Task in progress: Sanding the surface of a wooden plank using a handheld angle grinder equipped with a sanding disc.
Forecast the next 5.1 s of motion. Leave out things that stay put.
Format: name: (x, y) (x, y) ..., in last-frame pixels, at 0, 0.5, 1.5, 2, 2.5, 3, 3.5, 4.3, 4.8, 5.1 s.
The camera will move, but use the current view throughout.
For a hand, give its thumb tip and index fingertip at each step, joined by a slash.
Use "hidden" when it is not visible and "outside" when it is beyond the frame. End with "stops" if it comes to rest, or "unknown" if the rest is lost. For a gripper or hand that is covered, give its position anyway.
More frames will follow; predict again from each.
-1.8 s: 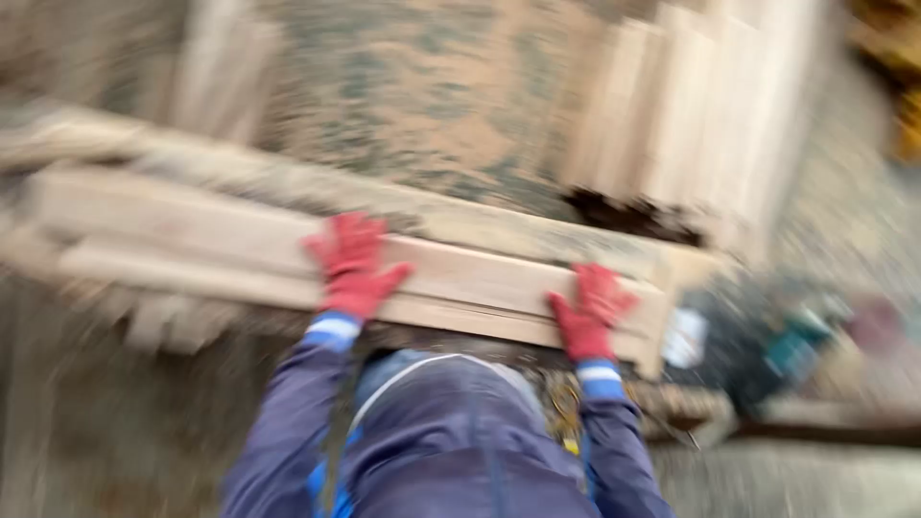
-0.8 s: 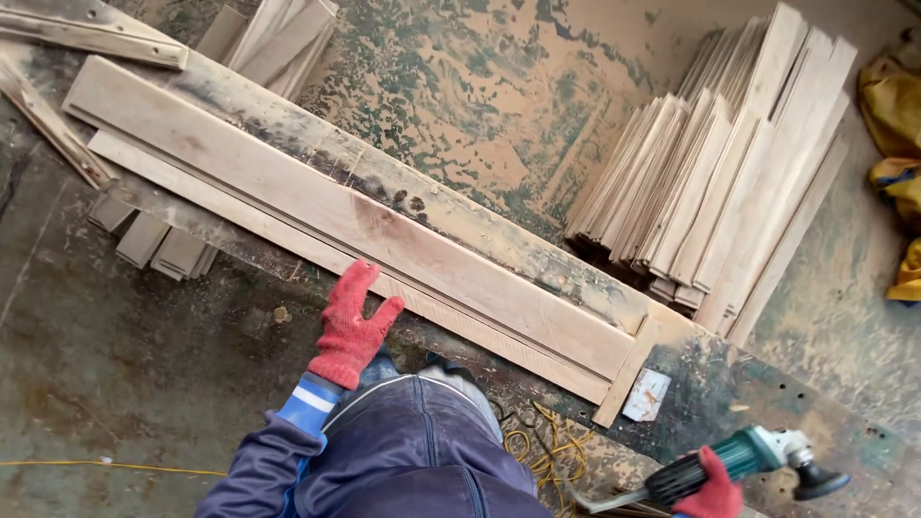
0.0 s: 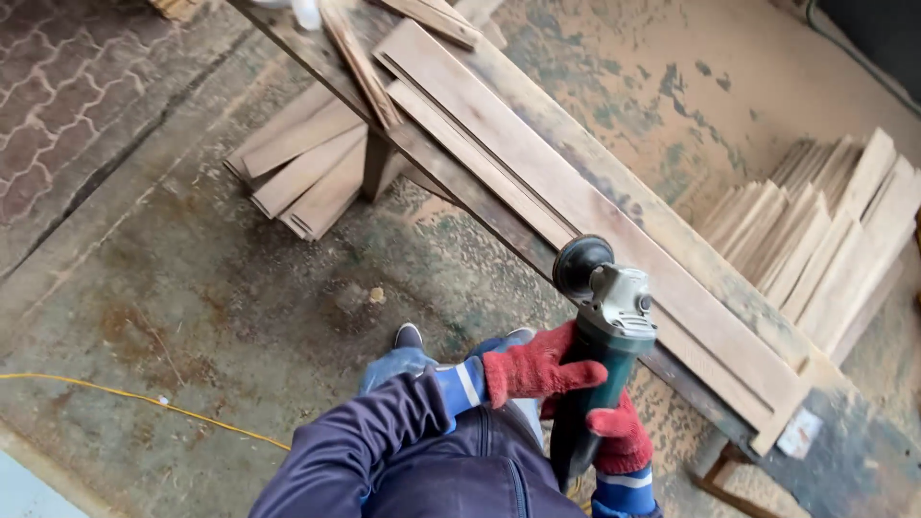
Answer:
teal angle grinder with sanding disc: (607, 348) (582, 293) (501, 151) (522, 170) (514, 168) (485, 139) (449, 97) (429, 88) (500, 139) (552, 189)
left hand: (598, 379)/(614, 330) (560, 315)/(575, 292) (514, 184)/(516, 183) (529, 204)/(535, 207) (524, 201)/(528, 204) (500, 169)/(503, 172) (469, 128)/(472, 133) (451, 119)/(453, 121) (514, 172)/(515, 171) (564, 219)/(563, 217)
right hand: (597, 422)/(574, 372) (566, 374)/(550, 335) (467, 239)/(479, 232) (472, 247)/(490, 242) (472, 248)/(485, 243) (454, 224)/(469, 218) (427, 178)/(440, 177) (414, 168)/(432, 164) (471, 221)/(485, 214) (515, 265)/(525, 259)

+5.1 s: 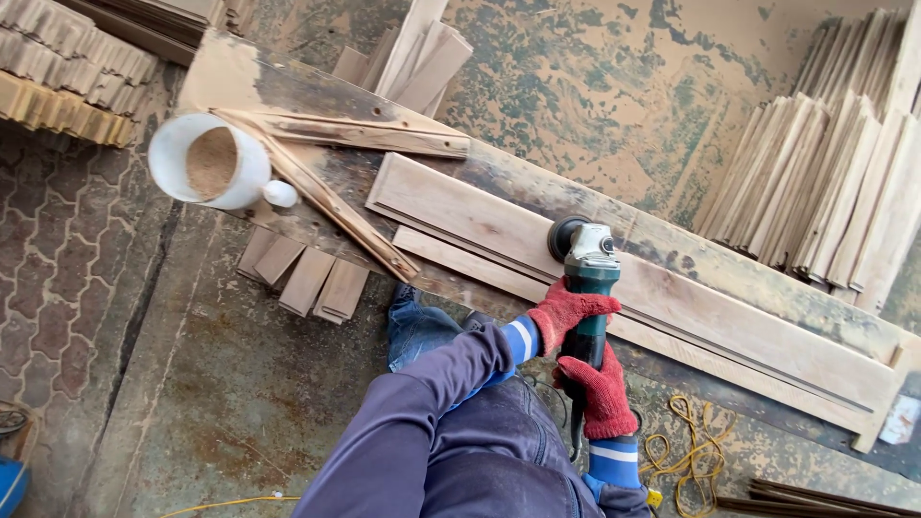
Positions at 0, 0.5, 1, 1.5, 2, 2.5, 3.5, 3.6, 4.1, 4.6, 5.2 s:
teal angle grinder with sanding disc: (589, 285) (643, 307) (553, 289) (438, 249) (455, 256) (566, 308) (443, 239) (422, 231) (431, 236) (397, 227) (465, 253)
left hand: (609, 308)/(602, 292) (665, 335)/(656, 310) (566, 312)/(566, 296) (447, 273)/(452, 256) (484, 276)/(475, 260) (577, 336)/(578, 319) (468, 254)/(461, 243) (451, 244)/(443, 234) (462, 251)/(457, 238) (429, 235)/(423, 226) (475, 275)/(480, 260)
right hand: (567, 365)/(573, 345) (610, 383)/(613, 366) (523, 366)/(531, 348) (417, 334)/(432, 319) (423, 336)/(450, 325) (524, 382)/(531, 367) (423, 321)/(448, 308) (403, 313)/(429, 300) (407, 319)/(434, 306) (377, 309)/(403, 295) (441, 332)/(453, 318)

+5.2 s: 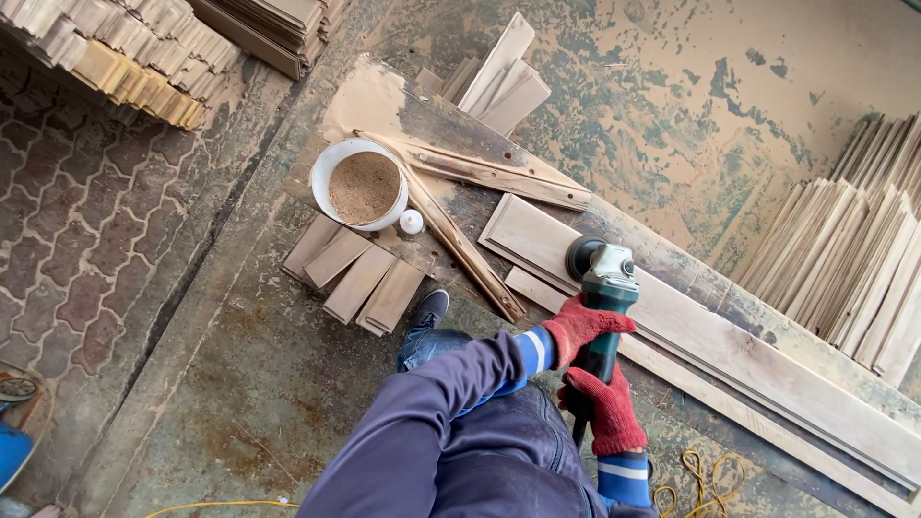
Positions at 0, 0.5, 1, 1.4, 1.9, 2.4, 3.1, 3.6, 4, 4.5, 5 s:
teal angle grinder with sanding disc: (607, 302) (546, 280) (525, 272) (555, 290) (537, 281) (667, 332) (592, 275) (540, 250) (667, 336) (715, 373) (615, 313)
left hand: (627, 327)/(617, 310) (569, 305)/(564, 290) (553, 288)/(538, 277) (582, 312)/(566, 295) (571, 300)/(552, 287) (689, 360)/(679, 344) (612, 299)/(604, 287) (570, 271)/(554, 259) (693, 365)/(671, 341) (737, 405)/(723, 388) (643, 340)/(624, 322)
right hand: (574, 375)/(578, 361) (538, 366)/(545, 345) (510, 356)/(533, 340) (531, 371)/(552, 357) (520, 363)/(543, 349) (628, 398)/(626, 388) (566, 345)/(570, 335) (519, 317)/(539, 316) (618, 387)/(630, 385) (663, 430)/(662, 419) (576, 375)/(592, 368)

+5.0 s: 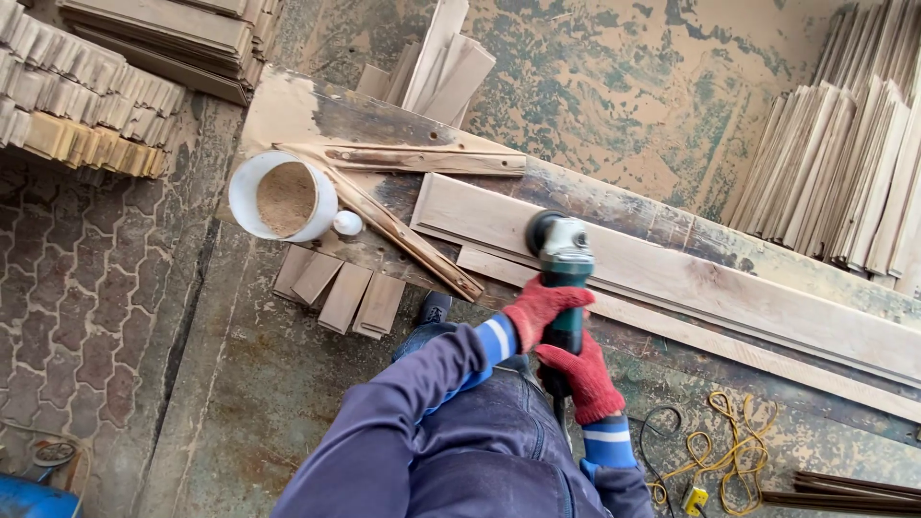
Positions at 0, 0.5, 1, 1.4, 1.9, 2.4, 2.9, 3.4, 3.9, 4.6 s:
teal angle grinder with sanding disc: (564, 278) (580, 287) (574, 294) (630, 299) (616, 306) (619, 300) (500, 262) (625, 310) (507, 256) (607, 278)
left hand: (594, 301)/(579, 285) (608, 314)/(591, 296) (605, 315)/(585, 301) (653, 326)/(633, 305) (650, 334)/(625, 312) (640, 324)/(631, 311) (534, 278)/(519, 267) (648, 341)/(626, 314) (538, 270)/(524, 258) (638, 302)/(618, 283)
right hand: (534, 349)/(554, 339) (539, 357)/(558, 349) (548, 367)/(566, 352) (583, 362)/(599, 359) (580, 373)/(597, 365) (586, 368)/(588, 361) (489, 341)/(512, 325) (574, 370)/(590, 369) (491, 336)/(514, 320) (574, 349)/(592, 344)

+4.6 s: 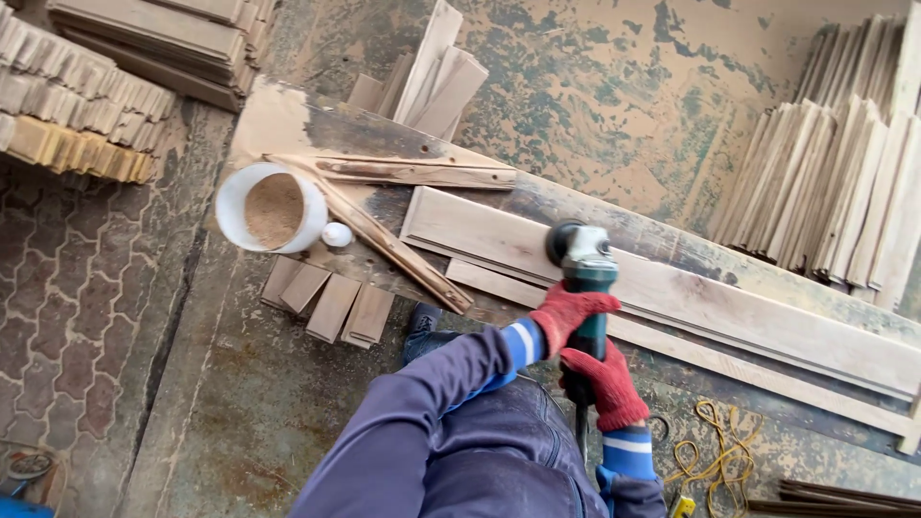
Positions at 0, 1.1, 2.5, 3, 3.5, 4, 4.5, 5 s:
teal angle grinder with sanding disc: (587, 283) (512, 260) (560, 304) (565, 299) (460, 255) (596, 285) (640, 316) (493, 266)
left hand: (617, 307)/(599, 288) (545, 278)/(533, 267) (584, 329)/(577, 314) (584, 322)/(576, 308) (487, 257)/(475, 255) (627, 310)/(606, 292) (659, 342)/(647, 325) (522, 281)/(507, 264)
right hand: (556, 355)/(574, 349) (493, 341)/(514, 326) (543, 377)/(549, 362) (544, 371)/(550, 358) (450, 331)/(476, 317) (567, 355)/(581, 349) (604, 378)/(603, 368) (468, 341)/(489, 329)

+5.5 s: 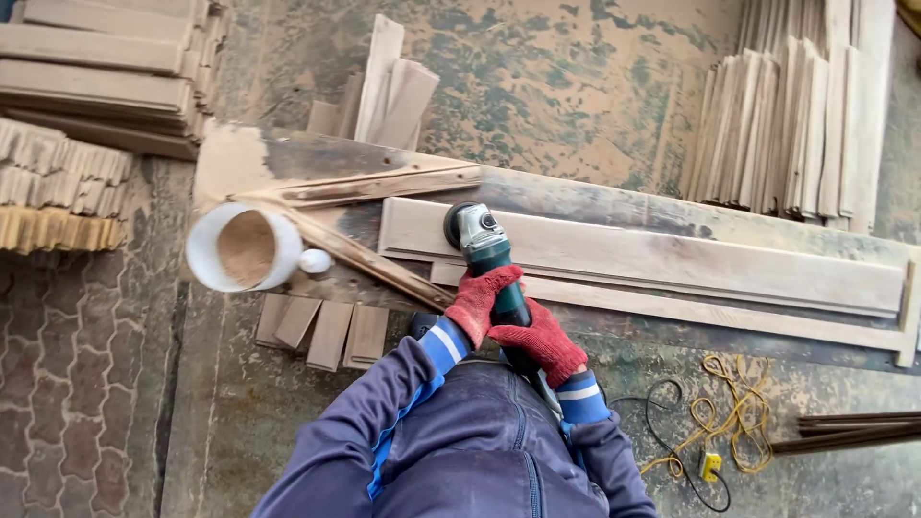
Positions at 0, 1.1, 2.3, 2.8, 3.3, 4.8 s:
teal angle grinder with sanding disc: (489, 260) (719, 275) (755, 283) (742, 286) (735, 286) (767, 285)
left hand: (522, 267)/(504, 261) (760, 291)/(722, 276) (780, 305)/(747, 287) (783, 309)/(745, 288) (772, 306)/(750, 296) (797, 307)/(766, 297)
right hand: (485, 336)/(503, 320) (701, 342)/(708, 333) (727, 338)/(730, 337) (712, 343)/(719, 338) (715, 352)/(708, 343) (731, 339)/(716, 335)

